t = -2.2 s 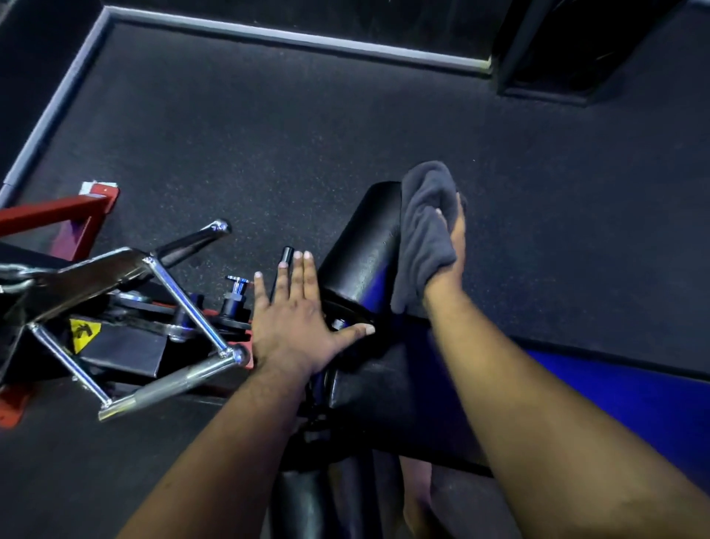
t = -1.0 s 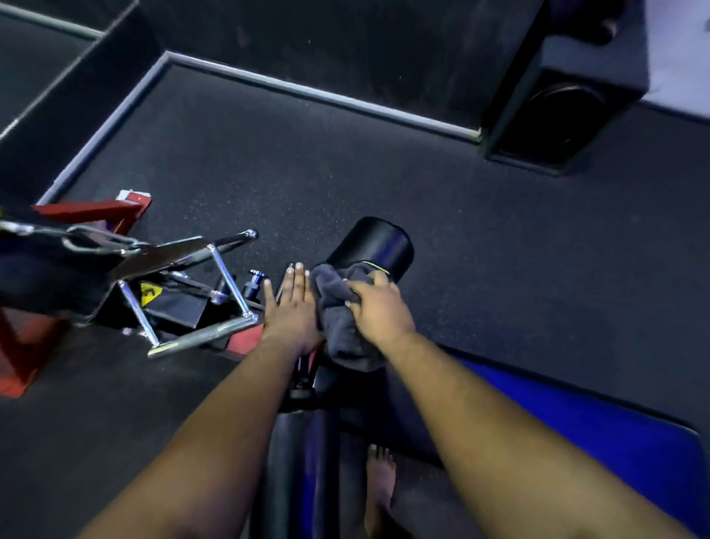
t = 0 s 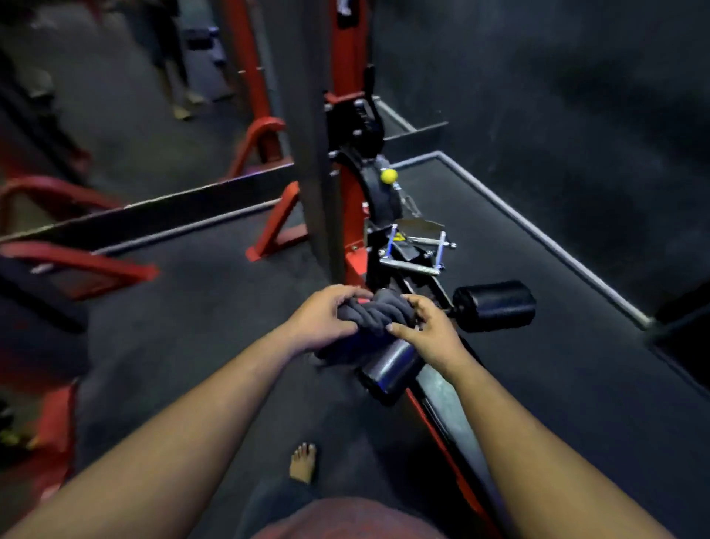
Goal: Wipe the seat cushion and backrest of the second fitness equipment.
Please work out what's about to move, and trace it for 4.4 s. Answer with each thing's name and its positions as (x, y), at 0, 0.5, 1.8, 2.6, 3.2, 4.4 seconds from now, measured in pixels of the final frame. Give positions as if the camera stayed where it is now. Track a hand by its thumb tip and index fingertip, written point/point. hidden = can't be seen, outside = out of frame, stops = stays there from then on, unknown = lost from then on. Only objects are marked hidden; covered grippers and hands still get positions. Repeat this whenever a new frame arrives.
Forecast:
green and gray towel: (375, 317) (201, 455) outside outside outside hidden
left hand: (352, 327)/(369, 300) (149, 456)/(110, 446) outside outside outside unknown
right hand: (391, 331)/(397, 303) (200, 422)/(193, 404) outside outside outside unknown

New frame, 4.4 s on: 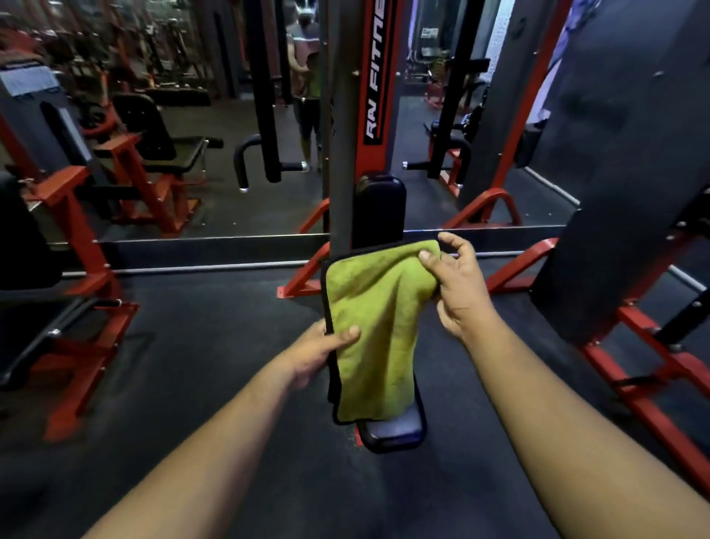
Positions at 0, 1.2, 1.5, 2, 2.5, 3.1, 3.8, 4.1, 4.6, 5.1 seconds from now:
green and gray towel: (377, 328) (415, 390) (398, 399) (396, 367) (394, 363) (398, 373) (402, 390) (399, 371) (379, 359) (382, 369)
left hand: (364, 331)/(365, 325) (390, 378)/(388, 378) (373, 385)/(368, 386) (374, 386)/(367, 369) (375, 389)/(367, 369) (374, 385)/(366, 369) (374, 388)/(367, 371) (373, 386)/(366, 370) (368, 382)/(353, 363) (366, 375)/(351, 363)
right hand: (421, 252)/(438, 236) (434, 362)/(445, 364) (391, 378)/(416, 370) (387, 365)/(396, 349) (379, 363)/(386, 346) (385, 374)/(389, 360) (392, 392)/(392, 373) (389, 376)/(386, 359) (368, 369)/(360, 354) (361, 377)/(360, 359)

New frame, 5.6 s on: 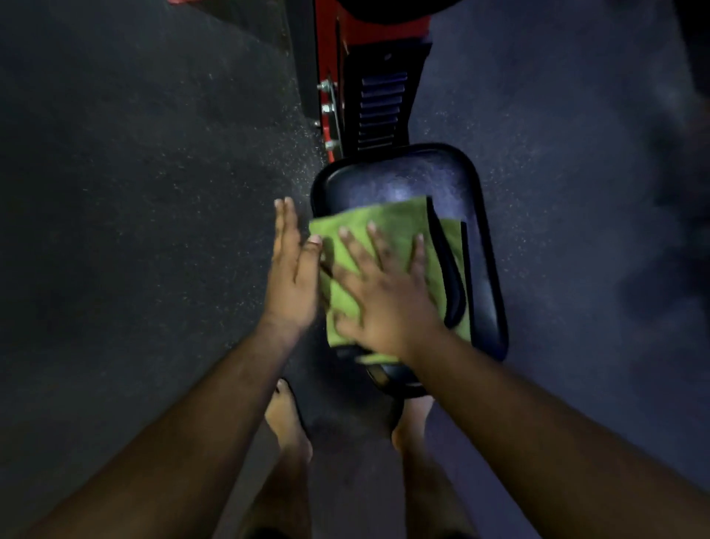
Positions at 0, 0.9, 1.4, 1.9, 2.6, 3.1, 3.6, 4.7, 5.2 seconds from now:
green and gray towel: (388, 278) (471, 293) (468, 244) (459, 211) (431, 244) (472, 322) (441, 357) hidden hidden
left hand: (314, 237)/(290, 200) (418, 274)/(391, 229) (408, 277)/(391, 231) (408, 280)/(387, 228) (341, 278)/(313, 236) (380, 318)/(353, 267) (368, 341)/(341, 294) unknown
right hand: (334, 311)/(328, 255) (445, 288)/(480, 234) (441, 249)/(460, 197) (429, 223)/(438, 172) (392, 282)/(383, 220) (434, 370)/(434, 302) (424, 422)/(399, 368) unknown

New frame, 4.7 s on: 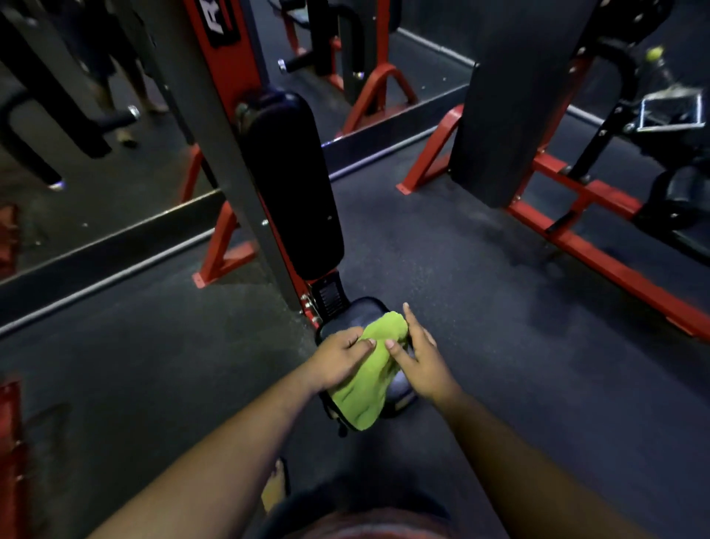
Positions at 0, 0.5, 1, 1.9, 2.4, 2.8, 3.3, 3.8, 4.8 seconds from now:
green and gray towel: (368, 370) (300, 283) (266, 133) (281, 142) (301, 172) (316, 245) (281, 172) (306, 180) (292, 185)
left hand: (372, 338)/(368, 349) (277, 283)/(268, 279) (241, 112)/(246, 117) (277, 116)/(307, 89) (279, 139)/(308, 114) (282, 136)/(310, 111) (280, 130)/(310, 108) (281, 136)/(311, 102) (280, 131)/(309, 101)
right hand: (387, 339)/(405, 305) (324, 252)/(336, 266) (291, 103)/(323, 109) (288, 117)/(310, 103) (303, 149)/(328, 140) (333, 229)/(349, 231) (269, 162)/(304, 151) (307, 148)/(332, 147) (285, 163)/(319, 165)

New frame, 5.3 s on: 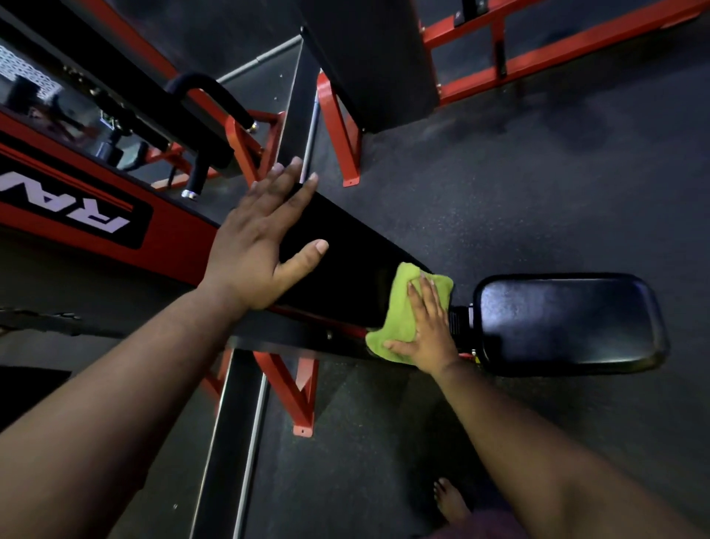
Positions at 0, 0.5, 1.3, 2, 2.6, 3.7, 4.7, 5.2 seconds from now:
green and gray towel: (408, 311) (400, 282) (295, 235) (347, 291) (386, 260) (416, 313) (385, 357) outside
left hand: (323, 237)/(311, 175) (311, 233)/(293, 162) (218, 204)/(209, 160) (289, 219)/(278, 157) (313, 278)/(335, 238) (315, 279)/(338, 237) (367, 381)/(317, 342) outside
right hand: (380, 346)/(409, 281) (383, 253)/(401, 232) (228, 205)/(241, 176) (314, 307)/(348, 249) (370, 238)/(375, 219) (401, 286)/(417, 273) (393, 407)/(378, 341) outside/(329, 490)

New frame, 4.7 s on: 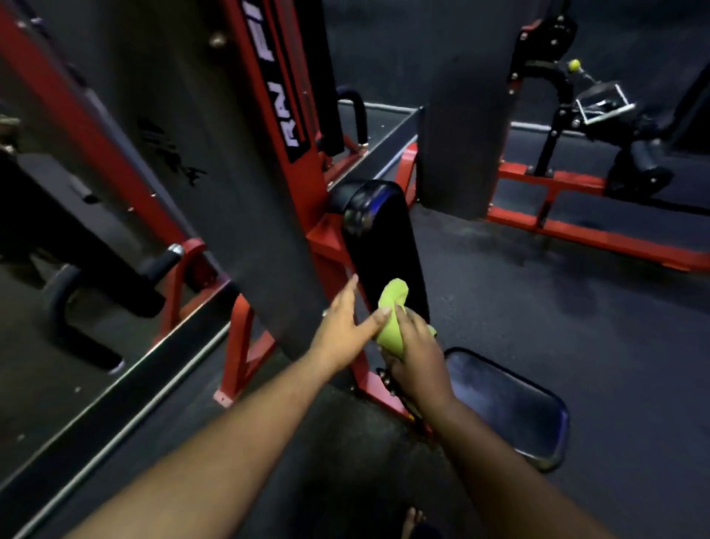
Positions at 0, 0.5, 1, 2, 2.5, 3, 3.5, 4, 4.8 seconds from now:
green and gray towel: (395, 317) (310, 445) outside outside outside outside outside outside outside
left hand: (391, 310)/(361, 281) (293, 422)/(303, 409) outside outside outside outside outside outside outside
right hand: (380, 351)/(397, 304) (323, 433)/(331, 357) (267, 528)/(267, 523) outside outside outside outside outside outside

